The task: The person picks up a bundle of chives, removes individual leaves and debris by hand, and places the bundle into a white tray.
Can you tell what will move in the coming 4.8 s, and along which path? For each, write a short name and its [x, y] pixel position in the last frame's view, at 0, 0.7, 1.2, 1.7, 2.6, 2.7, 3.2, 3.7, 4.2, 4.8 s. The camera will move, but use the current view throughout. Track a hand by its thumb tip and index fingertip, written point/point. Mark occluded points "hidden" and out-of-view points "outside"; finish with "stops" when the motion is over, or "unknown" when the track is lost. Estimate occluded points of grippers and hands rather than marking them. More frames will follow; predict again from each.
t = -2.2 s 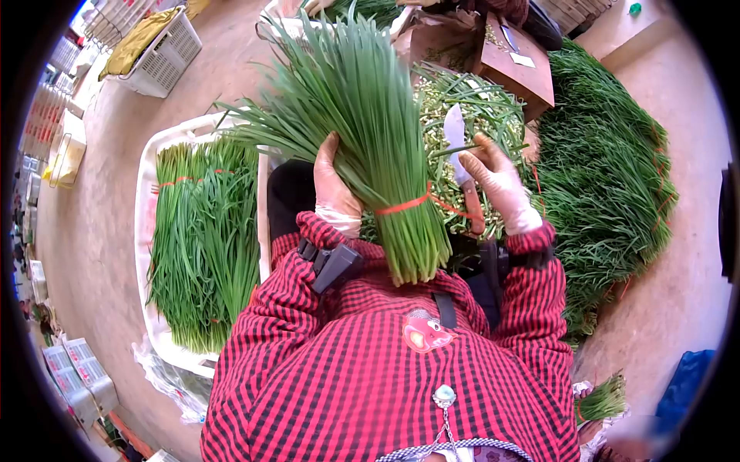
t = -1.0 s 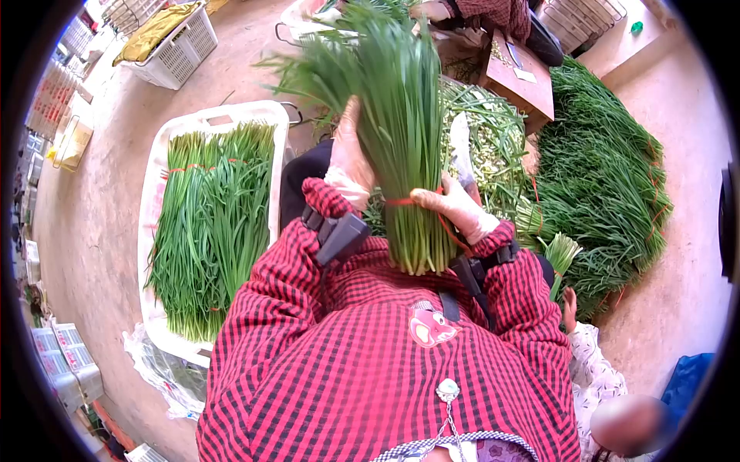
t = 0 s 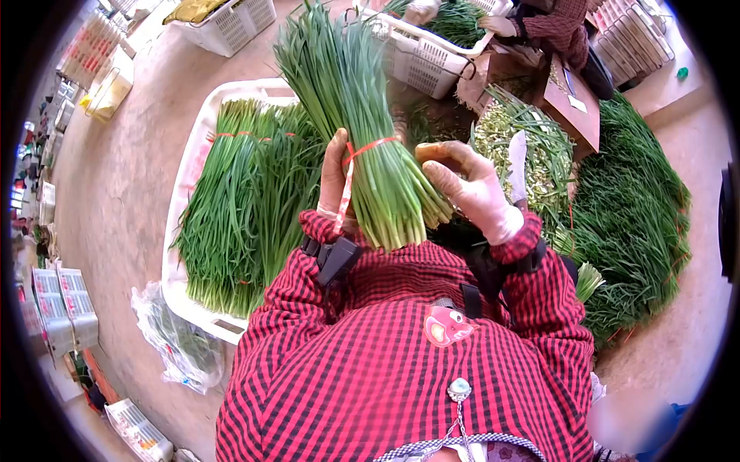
chive bundle tied with red band: [361, 125] [308, 117] [298, 122] [206, 134] [308, 158] [283, 165] [226, 159] [239, 152] [246, 142] [273, 128]
left hand: [335, 129]/[389, 131] [313, 134]/[336, 126] [282, 130]/[318, 121] [215, 134]/[217, 126] [286, 161]/[314, 156] [269, 148]/[293, 145] [225, 146]/[239, 136] [242, 143]/[250, 132] [240, 131]/[249, 121] [280, 128]/[275, 115]
right hand: [427, 170]/[423, 154] [405, 200]/[409, 187] [429, 253]/[431, 253] [478, 211]/[477, 197] [326, 192]/[326, 175] [307, 205]/[310, 179] [303, 217]/[299, 204] [322, 221]/[325, 215] [498, 223]/[499, 220] [340, 215]/[345, 208]

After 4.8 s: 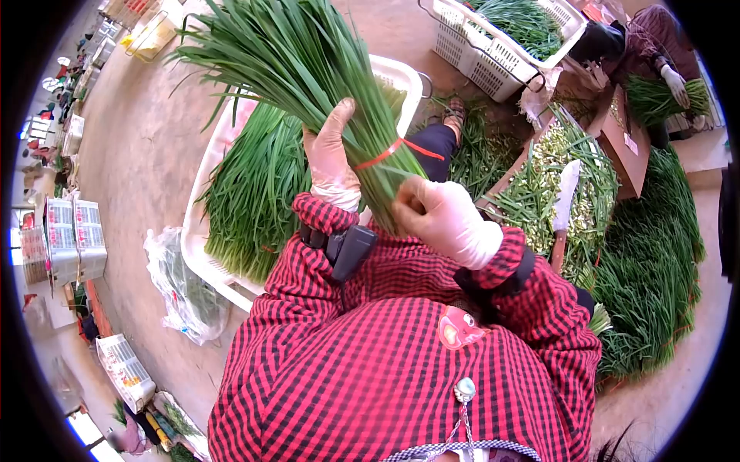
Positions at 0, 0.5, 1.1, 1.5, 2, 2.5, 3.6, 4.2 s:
chive bundle tied with red band: [341, 104] [326, 108] [392, 110] [399, 110] [236, 108] [303, 189] [308, 187] [318, 149]
left hand: [350, 106]/[344, 89] [317, 98]/[341, 91] [371, 111]/[407, 116] [375, 101]/[402, 97] [230, 144]/[232, 118] [274, 210]/[251, 207] [288, 215]/[267, 215] [343, 173]/[337, 161]
right hand: [396, 214]/[402, 206] [445, 197]/[460, 149] [397, 162]/[407, 157] [470, 167]/[477, 126] [473, 194]/[466, 191] [477, 205]/[475, 203] [471, 218]/[470, 213] [491, 233]/[490, 222]

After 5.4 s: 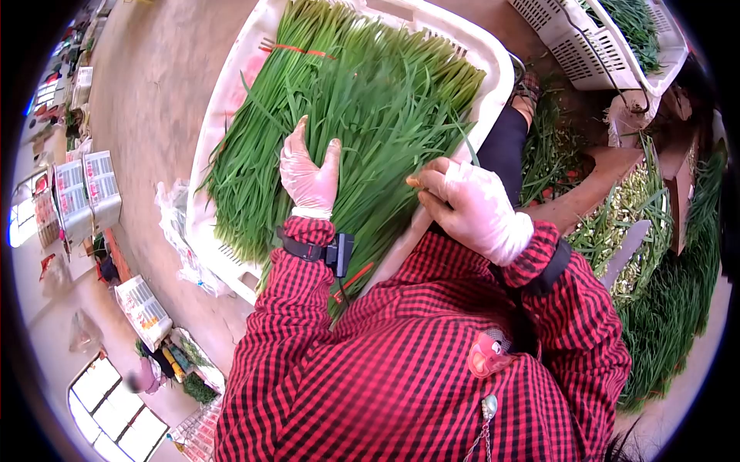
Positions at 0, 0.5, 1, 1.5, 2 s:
left hand: [334, 142]/[303, 119] [339, 143]/[308, 118] [368, 161]/[302, 113] [359, 155]/[319, 110] [360, 154]/[323, 110]
right hand: [426, 198]/[421, 185] [376, 182]/[383, 175] [566, 129]/[578, 106] [406, 195]/[404, 192] [396, 192]/[397, 183]

